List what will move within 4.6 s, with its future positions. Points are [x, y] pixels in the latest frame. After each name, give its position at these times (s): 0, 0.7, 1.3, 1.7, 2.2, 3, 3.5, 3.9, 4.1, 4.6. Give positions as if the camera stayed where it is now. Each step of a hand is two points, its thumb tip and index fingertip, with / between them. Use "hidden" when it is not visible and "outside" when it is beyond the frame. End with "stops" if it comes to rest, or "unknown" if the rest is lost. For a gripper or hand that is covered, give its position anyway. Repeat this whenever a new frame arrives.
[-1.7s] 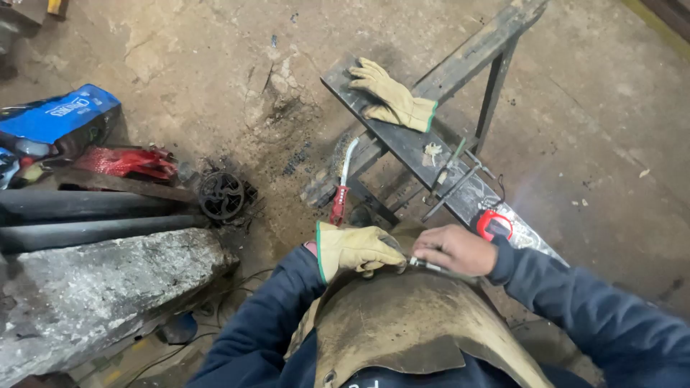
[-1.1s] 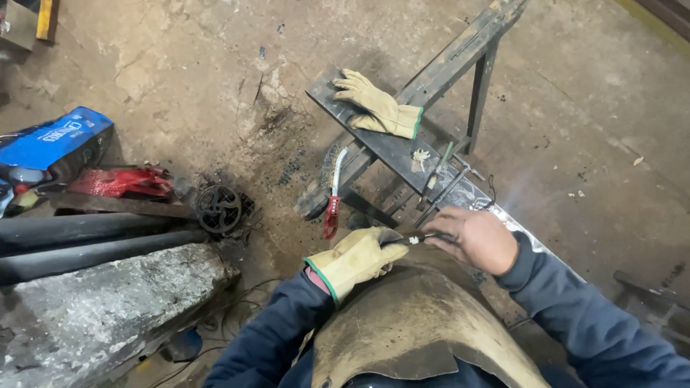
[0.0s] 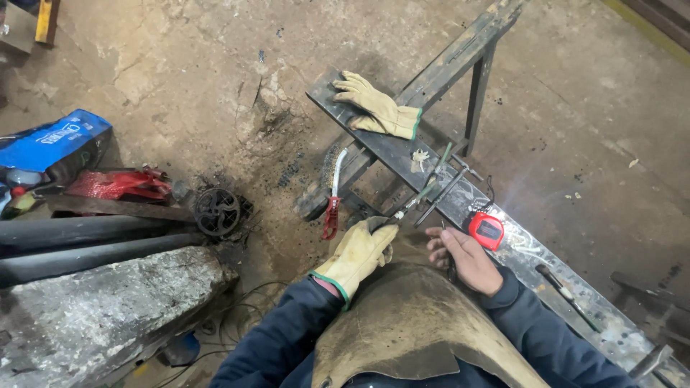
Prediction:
dark metal rod with green end and a thin tape remnant: [404, 210] [406, 211] [409, 215] [406, 217] [403, 215] [403, 216] [407, 230] [407, 231] [406, 228] [403, 222]
small dark scissors: [448, 257] [414, 227] [414, 228] [412, 230] [410, 228] [433, 220] hidden hidden hidden hidden
left hand: [395, 228]/[396, 228] [398, 230]/[395, 222] [401, 231]/[399, 236] [402, 232]/[398, 241] [398, 235]/[392, 236] [397, 238]/[390, 231] [402, 245]/[396, 240] [403, 247]/[396, 242] [401, 243]/[395, 238] [399, 240]/[393, 236]
right hand: [446, 235]/[428, 236] [413, 234]/[423, 234] [413, 235]/[421, 237] [411, 235]/[422, 239] [408, 233]/[416, 237] [423, 228]/[433, 217] [414, 234]/[410, 227] [414, 234]/[413, 227] [415, 235]/[413, 226] [404, 234]/[405, 225]

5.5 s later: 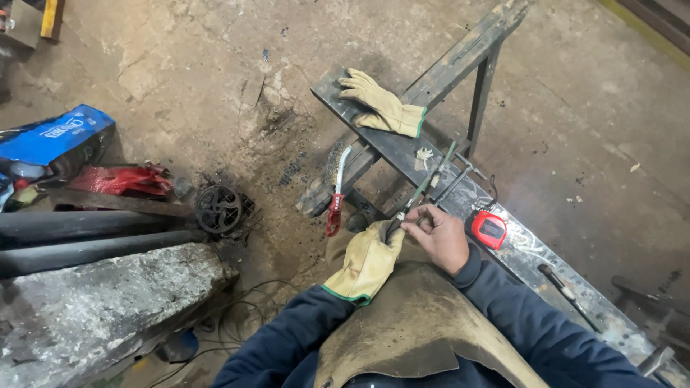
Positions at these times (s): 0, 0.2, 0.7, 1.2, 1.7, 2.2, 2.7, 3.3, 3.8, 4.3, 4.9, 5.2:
dark metal rod with green end and a thin tape remnant: [403, 212] [404, 213] [404, 213] [411, 227] [420, 265] [421, 268] [424, 267] [424, 268] [424, 269] [423, 269] [425, 267] [427, 257]
small dark scissors: hidden hidden hidden hidden hidden hidden hidden hidden hidden hidden [436, 246] [434, 232]
left hand: [401, 233]/[395, 228] [400, 232]/[394, 229] [402, 233]/[396, 230] [402, 241]/[396, 232] [405, 267]/[397, 267] [404, 269]/[398, 269] [406, 269]/[398, 272] [405, 268]/[399, 270] [406, 271]/[401, 271] [405, 269]/[398, 269] [408, 268]/[402, 270] [404, 264]/[408, 252]
right hand: [405, 226]/[413, 218] [405, 226]/[410, 218] [406, 224]/[409, 221] [418, 233]/[415, 219] [436, 263]/[421, 252] [427, 267]/[425, 256] [430, 264]/[421, 256] [424, 263]/[424, 253] [423, 266]/[418, 260] [430, 270]/[427, 255] [420, 257]/[420, 256] [425, 246]/[416, 254]

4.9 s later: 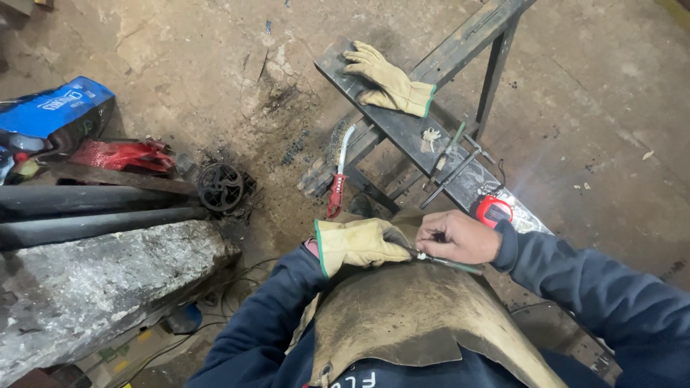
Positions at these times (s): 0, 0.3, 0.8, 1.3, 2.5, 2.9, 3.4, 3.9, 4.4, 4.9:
dark metal rod with green end and a thin tape remnant: [426, 258] [429, 249] [424, 224] [425, 207] [406, 178] [452, 176] [473, 161] [468, 153] [461, 164] [457, 166]
small dark scissors: [438, 237] [436, 222] [446, 225] [454, 222] hidden [487, 202] [472, 198] [499, 179] [487, 191] [490, 193]
left hand: [408, 259]/[403, 260] [405, 254]/[409, 243] [400, 232]/[405, 244] [409, 224]/[405, 216] [385, 195]/[400, 212] [427, 202]/[428, 204] [453, 197]/[464, 194] [455, 194]/[456, 189] [456, 208]/[455, 207] [449, 208]/[457, 214]
right hand: [421, 248]/[421, 247] [427, 236]/[417, 244] [420, 236]/[416, 223] [427, 224]/[427, 223] [439, 229]/[452, 214] [458, 199]/[457, 182] [468, 186]/[475, 181] [473, 164]/[475, 140] [469, 169]/[469, 151] [465, 174]/[461, 153]

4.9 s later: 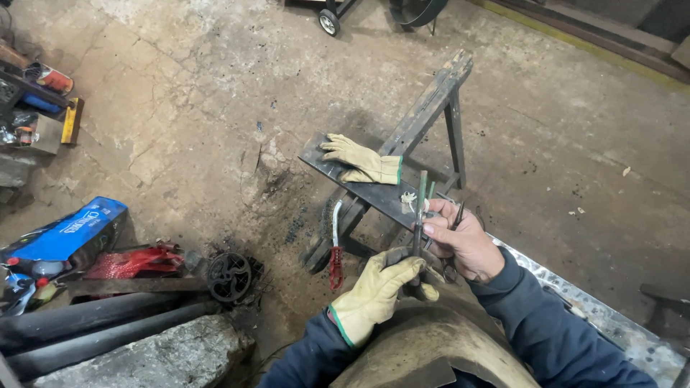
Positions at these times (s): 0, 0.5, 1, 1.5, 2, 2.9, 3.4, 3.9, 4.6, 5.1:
dark metal rod with green end and a thin tape remnant: [418, 221] [415, 224] [412, 222] [406, 226] [405, 225] [404, 223] [405, 222] [407, 222] [399, 190] [404, 198]
small dark scissors: [454, 239] [454, 241] [451, 238] [448, 241] [445, 242] [447, 242] [446, 241] [449, 239] [492, 282] [481, 272]
small metal ring: hidden hidden hidden hidden hidden hidden hidden hidden [480, 276] [451, 258]
left hand: [417, 260]/[428, 264] [415, 263]/[424, 263] [413, 261]/[423, 262] [404, 257]/[426, 267] [398, 258]/[422, 268] [395, 252]/[416, 258] [393, 250]/[410, 265] [401, 257]/[416, 260] [391, 211]/[381, 211] [379, 227]/[353, 228]
right hand: [427, 227]/[422, 208] [427, 229]/[427, 208] [424, 226]/[424, 207] [421, 227]/[417, 210] [419, 228]/[415, 210] [418, 234]/[417, 209] [417, 236]/[419, 213] [420, 235]/[423, 216] [463, 281]/[480, 277] [458, 282]/[450, 262]

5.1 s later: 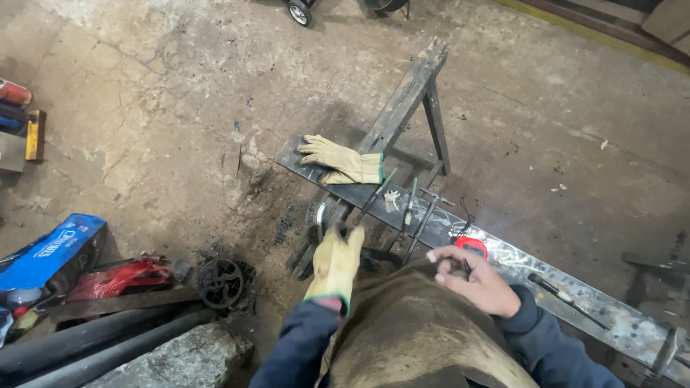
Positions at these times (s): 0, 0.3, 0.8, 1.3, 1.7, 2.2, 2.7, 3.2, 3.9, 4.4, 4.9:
dark metal rod with green end and a masking tape band: [408, 217] [408, 217] [408, 217] [408, 217] [415, 220] [423, 235] [430, 262] [429, 268] [430, 272] stops
small dark scissors: [464, 267] [426, 271] [434, 274] [442, 277] [447, 279] [458, 276] [438, 265] [435, 270] [436, 276] stops
small metal ring: [432, 257] [399, 263] [358, 198] stops
left hand: [360, 228]/[335, 230] [396, 267]/[401, 262] [355, 233]/[345, 232] [395, 252]/[381, 244] [417, 238]/[403, 238] [412, 257]/[410, 251] [413, 273]/[410, 270] [417, 277]/[411, 279] [418, 280]/[415, 279] [420, 282]/[410, 291] [420, 283]/[409, 293]
right hand: [441, 279]/[432, 260] [414, 275]/[404, 260] [431, 262]/[432, 254] [403, 231]/[421, 231] [451, 248]/[440, 255] [449, 259]/[441, 257] [436, 274]/[441, 266] [436, 277]/[446, 280] [435, 282]/[445, 282] stops

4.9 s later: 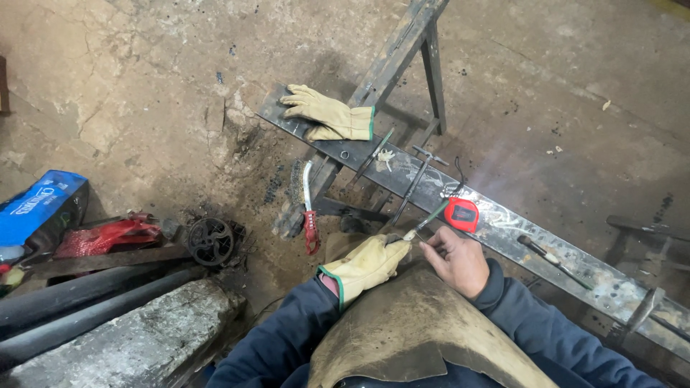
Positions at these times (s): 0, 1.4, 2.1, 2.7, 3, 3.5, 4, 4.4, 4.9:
dark metal rod with green end and a masking tape band: [410, 235] [412, 231] [414, 234] [427, 252] [430, 260] [395, 221] [403, 225] stops
small dark scissors: [426, 241] [425, 235] [428, 237] [443, 246] [439, 242] [444, 250] [438, 222] [444, 226] [444, 223]
left hand: [408, 245]/[397, 255] [410, 244]/[397, 243] [407, 260]/[401, 255] [410, 262]/[406, 256] [415, 267]/[409, 259] [396, 231]/[392, 244] [406, 240]/[404, 230] [405, 242]/[405, 245] [404, 243]/[391, 239]
right hand: [423, 247]/[434, 244] [427, 247]/[432, 243] [433, 246]/[447, 257] [452, 249]/[465, 256] [449, 248]/[454, 243] [450, 262]/[454, 271] [416, 223]/[413, 221] [412, 228]/[412, 219] [415, 223]/[415, 223]

